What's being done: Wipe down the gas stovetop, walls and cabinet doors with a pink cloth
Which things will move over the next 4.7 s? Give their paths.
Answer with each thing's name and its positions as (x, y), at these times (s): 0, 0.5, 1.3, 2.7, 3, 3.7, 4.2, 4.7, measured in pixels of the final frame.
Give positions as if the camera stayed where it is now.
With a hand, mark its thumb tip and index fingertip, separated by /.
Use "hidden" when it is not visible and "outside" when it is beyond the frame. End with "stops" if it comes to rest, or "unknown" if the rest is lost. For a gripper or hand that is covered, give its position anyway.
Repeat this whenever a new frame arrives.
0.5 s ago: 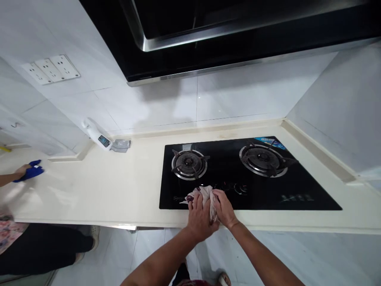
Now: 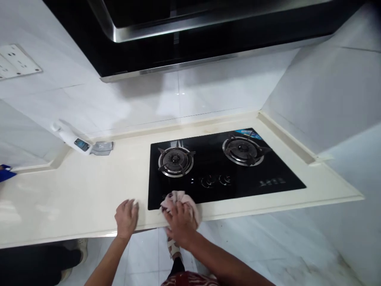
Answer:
pink cloth: (181, 206) (220, 202) (207, 221) (251, 196) (234, 195) (196, 193) (203, 168) (217, 167)
right hand: (164, 229)/(162, 211) (214, 213)/(209, 205) (201, 227)/(216, 213) (239, 186)/(240, 181) unknown

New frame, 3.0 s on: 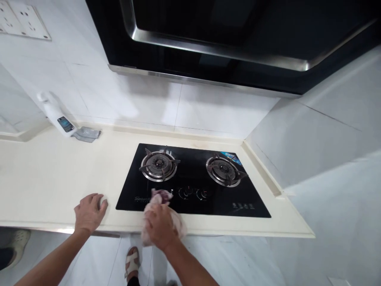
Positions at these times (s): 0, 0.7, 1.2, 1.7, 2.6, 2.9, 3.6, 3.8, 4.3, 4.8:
pink cloth: (207, 211) (171, 201) (185, 178) (198, 181) (202, 183) (205, 185) (243, 208) (208, 212) (151, 214) (106, 214)
left hand: (105, 200)/(103, 197) (103, 202)/(103, 198) (103, 203)/(103, 199) (104, 204)/(104, 200) (103, 202)/(102, 198) (104, 201)/(102, 198) (103, 200)/(102, 197) (103, 198)/(103, 196) (103, 202)/(102, 198) (85, 205)/(87, 201)

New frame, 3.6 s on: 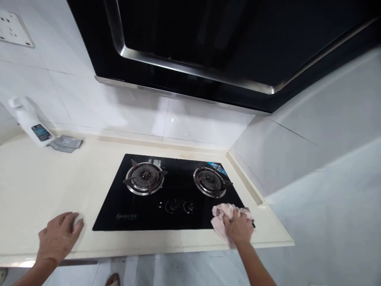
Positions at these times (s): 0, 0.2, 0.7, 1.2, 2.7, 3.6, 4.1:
pink cloth: (229, 220) (195, 227) (135, 233) (81, 238) (95, 158) outside (89, 175)
left hand: (79, 220)/(78, 217) (79, 219)/(78, 215) (78, 223)/(78, 218) (54, 229)/(58, 223) (101, 161)/(97, 155) (9, 248)/(9, 238) (100, 167)/(95, 165)
right hand: (227, 215)/(234, 211) (192, 227)/(196, 219) (122, 252)/(128, 230) (76, 232)/(80, 219) (138, 223)/(143, 210) (135, 219)/(142, 209) (137, 219)/(142, 209)

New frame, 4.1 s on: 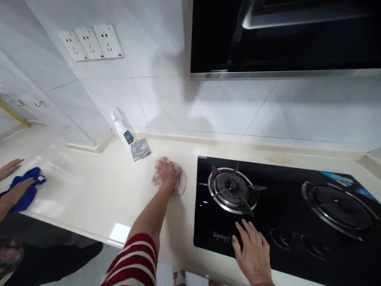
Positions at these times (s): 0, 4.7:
pink cloth: (170, 176) (109, 221)
left hand: (180, 168)/(173, 165) (129, 239)/(112, 224)

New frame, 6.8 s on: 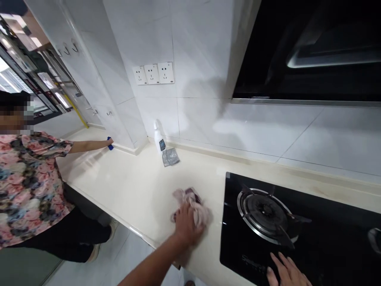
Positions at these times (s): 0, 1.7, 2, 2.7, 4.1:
pink cloth: (192, 208) (206, 186) (141, 185) (226, 172) (252, 247)
left hand: (200, 227)/(193, 210) (212, 193)/(208, 182) (151, 183)/(144, 181) (231, 172)/(226, 166) (265, 269)/(262, 242)

